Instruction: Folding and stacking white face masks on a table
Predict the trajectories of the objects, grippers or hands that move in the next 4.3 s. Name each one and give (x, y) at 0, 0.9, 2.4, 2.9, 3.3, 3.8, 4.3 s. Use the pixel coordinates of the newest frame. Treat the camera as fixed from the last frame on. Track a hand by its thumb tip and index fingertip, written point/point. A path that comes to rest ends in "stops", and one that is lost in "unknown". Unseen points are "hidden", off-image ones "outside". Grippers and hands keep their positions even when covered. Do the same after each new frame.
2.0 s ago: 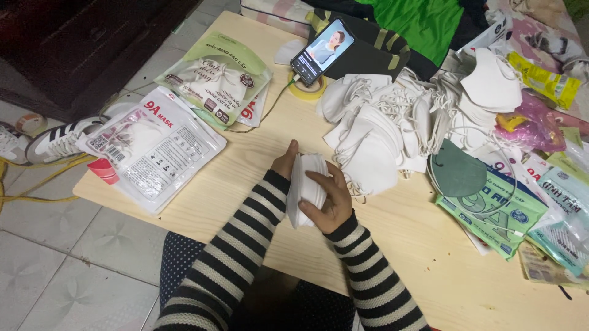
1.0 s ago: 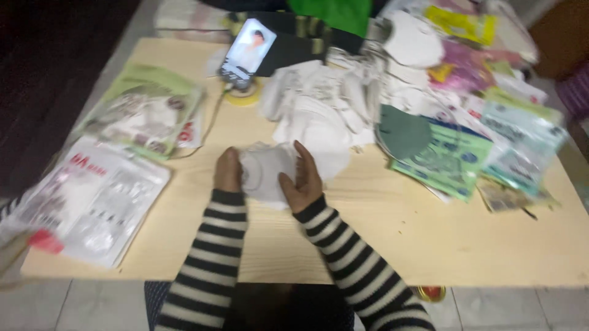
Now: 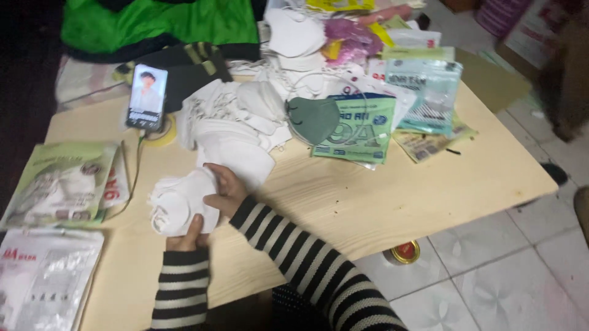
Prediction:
thick stack of white masks: (185, 203) (218, 209) (171, 219) (281, 262) (377, 233) (353, 239) (324, 229)
green Bao An 9A pouch: (356, 129) (356, 129) (298, 184) (271, 203) (271, 208) (269, 204) (263, 220)
left hand: (206, 210)/(190, 198) (221, 229)/(215, 212) (187, 237)/(166, 214) (270, 279)/(274, 242) (303, 234)/(290, 205) (294, 225)/(292, 217) (288, 226)/(285, 232)
right hand: (206, 198)/(209, 162) (369, 199)/(374, 191) (269, 218)/(291, 176) (299, 267)/(288, 246) (388, 240)/(389, 231) (365, 245)/(368, 233) (338, 237)/(346, 224)

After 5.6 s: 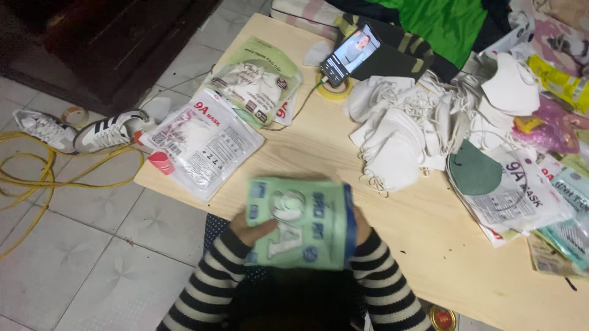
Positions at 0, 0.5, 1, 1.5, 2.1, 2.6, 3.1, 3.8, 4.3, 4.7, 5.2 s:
green Bao An 9A pouch: (299, 223) (189, 139) (217, 129) (251, 156) (298, 175) (296, 98) (300, 102) stops
small stack of white masks: hidden hidden hidden hidden hidden hidden (384, 150) (386, 154) (354, 175) (352, 177) (361, 176)
left hand: (279, 222)/(274, 210) (189, 152)/(143, 145) (211, 155)/(167, 144) (220, 172)/(183, 157) (263, 191)/(260, 169) (269, 210)/(275, 205) (329, 166)/(332, 165) (344, 145)/(345, 142) (348, 153)/(348, 148) (344, 153)/(346, 149) (340, 148)/(351, 141)
right hand: (341, 205)/(339, 194) (338, 215)/(336, 207) (344, 215)/(343, 208) (347, 214)/(347, 206) (299, 195)/(298, 181) (304, 125)/(325, 115) (385, 152)/(399, 143) (394, 157)/(399, 156) (358, 170)/(370, 156) (365, 160)/(372, 157) (378, 157)/(383, 154)

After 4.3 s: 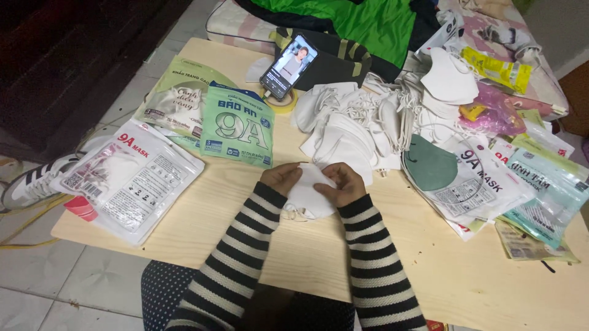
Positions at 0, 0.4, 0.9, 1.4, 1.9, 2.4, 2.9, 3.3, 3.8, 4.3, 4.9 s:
small stack of white masks: (310, 191) (309, 194) (315, 192) (282, 185) (289, 176) (303, 196) (306, 194) stops
white face mask: hidden hidden hidden (319, 181) (347, 173) (309, 194) (308, 191) (308, 191) (304, 188) hidden hidden
white face mask: hidden hidden hidden hidden hidden hidden (345, 161) (347, 162) (348, 166) (306, 189) (308, 188)
left hand: (299, 170)/(300, 164) (297, 170)/(299, 166) (288, 167)/(299, 157) (264, 160)/(264, 154) (276, 158)/(280, 153) (293, 167)/(297, 163) (293, 169)/(298, 166) (293, 169)/(297, 166) (286, 167)/(289, 165) stops
right hand: (313, 186)/(323, 170) (319, 175)/(324, 170) (329, 170)/(334, 166) (319, 184)/(333, 163) (367, 160)/(368, 159) (315, 179)/(317, 177) (348, 164)/(353, 161) (353, 171)/(368, 160) (370, 158)/(374, 159) (322, 176)/(326, 170) (339, 165)/(340, 166)

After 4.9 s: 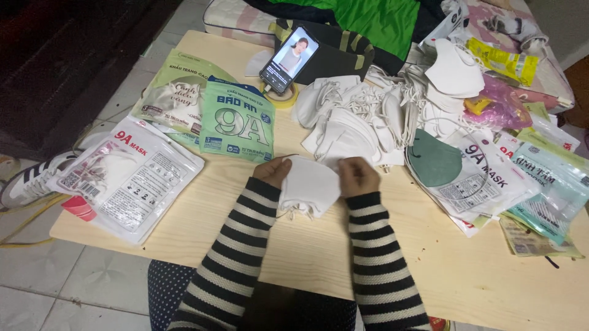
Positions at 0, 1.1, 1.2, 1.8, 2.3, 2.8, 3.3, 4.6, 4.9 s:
white face mask: (348, 149) (306, 186) (306, 186) (313, 186) (308, 184) hidden hidden hidden hidden
white face mask: hidden (349, 150) (349, 150) (348, 153) (364, 151) (309, 186) (308, 186) hidden hidden
white face mask: hidden hidden hidden hidden hidden hidden (347, 144) (309, 185) (312, 185)
right hand: (341, 160)/(342, 161) (320, 173)/(324, 168) (318, 173)/(321, 169) (353, 167)/(368, 153) (382, 155)/(388, 155) (323, 172)/(326, 169) (330, 165)/(332, 164) (323, 173)/(325, 170) (346, 157)/(352, 155)

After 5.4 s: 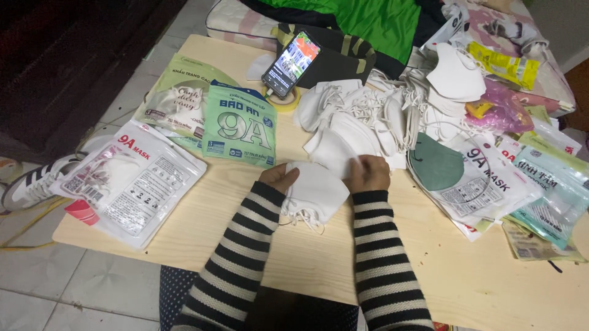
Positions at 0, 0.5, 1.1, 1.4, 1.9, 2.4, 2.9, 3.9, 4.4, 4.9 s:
white face mask: (342, 152) (321, 180) (316, 187) (316, 187) hidden hidden hidden hidden hidden hidden
white face mask: hidden (347, 138) (346, 146) (345, 150) (321, 183) (316, 188) (322, 193) hidden hidden hidden
white face mask: hidden hidden hidden hidden hidden (349, 141) (350, 147) (319, 191) (316, 190) hidden
white face mask: hidden hidden hidden hidden hidden hidden hidden (347, 147) (359, 151) (317, 186)
left hand: (298, 168)/(301, 167) (292, 163)/(295, 162) (294, 167)/(297, 165) (297, 167)/(300, 166) (290, 164)/(292, 163) (299, 169)/(299, 163) (303, 182)/(310, 174) (299, 177)/(305, 170) (301, 173)/(306, 168) (290, 162)/(295, 166)
right hand: (354, 160)/(360, 160) (343, 165)/(348, 160) (355, 159)/(363, 153) (350, 162)/(358, 163) (342, 174)/(344, 174) (345, 163)/(348, 161) (366, 159)/(373, 159) (352, 167)/(360, 165) (393, 155)/(395, 157) (343, 172)/(344, 170)

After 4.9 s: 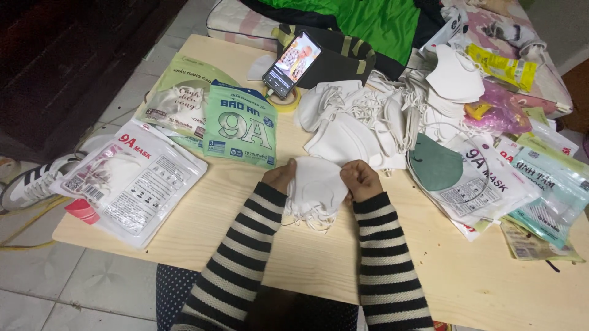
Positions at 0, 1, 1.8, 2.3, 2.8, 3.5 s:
white face mask: (344, 140) (361, 160) (313, 181) (316, 183) (312, 182) hidden
white face mask: hidden hidden (345, 141) (347, 143) (361, 149) (319, 179)
right hand: (342, 172)/(343, 170) (389, 155)/(392, 156) (334, 167)/(336, 169) (349, 166)/(369, 152) (390, 155)/(395, 156) (345, 165)/(347, 162)

